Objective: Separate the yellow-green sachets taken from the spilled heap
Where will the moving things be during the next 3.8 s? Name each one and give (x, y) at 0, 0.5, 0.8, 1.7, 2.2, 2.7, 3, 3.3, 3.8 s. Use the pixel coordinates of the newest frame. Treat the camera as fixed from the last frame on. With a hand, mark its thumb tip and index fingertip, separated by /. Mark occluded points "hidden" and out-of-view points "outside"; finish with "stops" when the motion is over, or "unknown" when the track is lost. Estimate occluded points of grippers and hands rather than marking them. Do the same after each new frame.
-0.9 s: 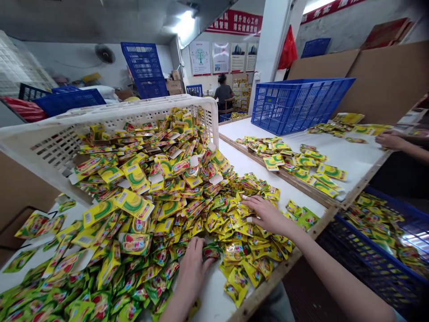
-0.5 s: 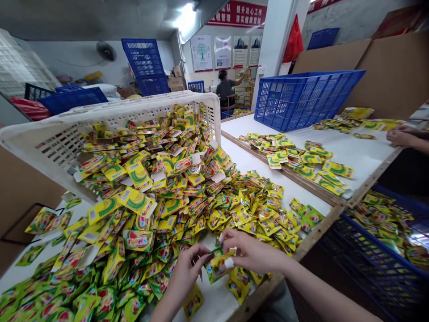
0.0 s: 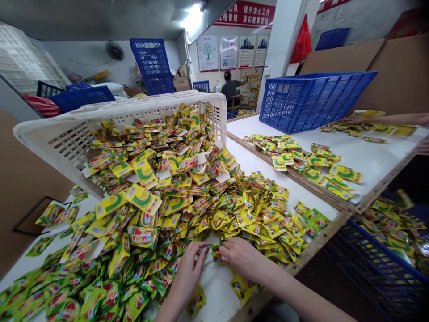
yellow sachet bunch: (226, 252) (221, 250) (233, 245) (228, 256) (241, 250) (213, 250) (225, 274) hidden hidden
green sachet: (216, 253) (220, 262) (215, 250) stops
small yellow-green carton: hidden hidden hidden hidden (172, 236) (190, 266) (207, 295) (217, 314) (227, 301)
small yellow-green carton: hidden hidden hidden (191, 224) (191, 248) stops
left hand: (207, 250)/(210, 245) (216, 255)/(215, 260) (201, 212)/(204, 211) (187, 222)/(182, 223) (182, 248)/(178, 231) unknown
right hand: (228, 255)/(224, 259) (227, 254)/(223, 234) (229, 250)/(232, 254) (226, 258)/(224, 255) (238, 253)/(240, 252) (215, 259)/(210, 257) (240, 282)/(221, 274) (249, 303)/(230, 316) (253, 304)/(232, 313)

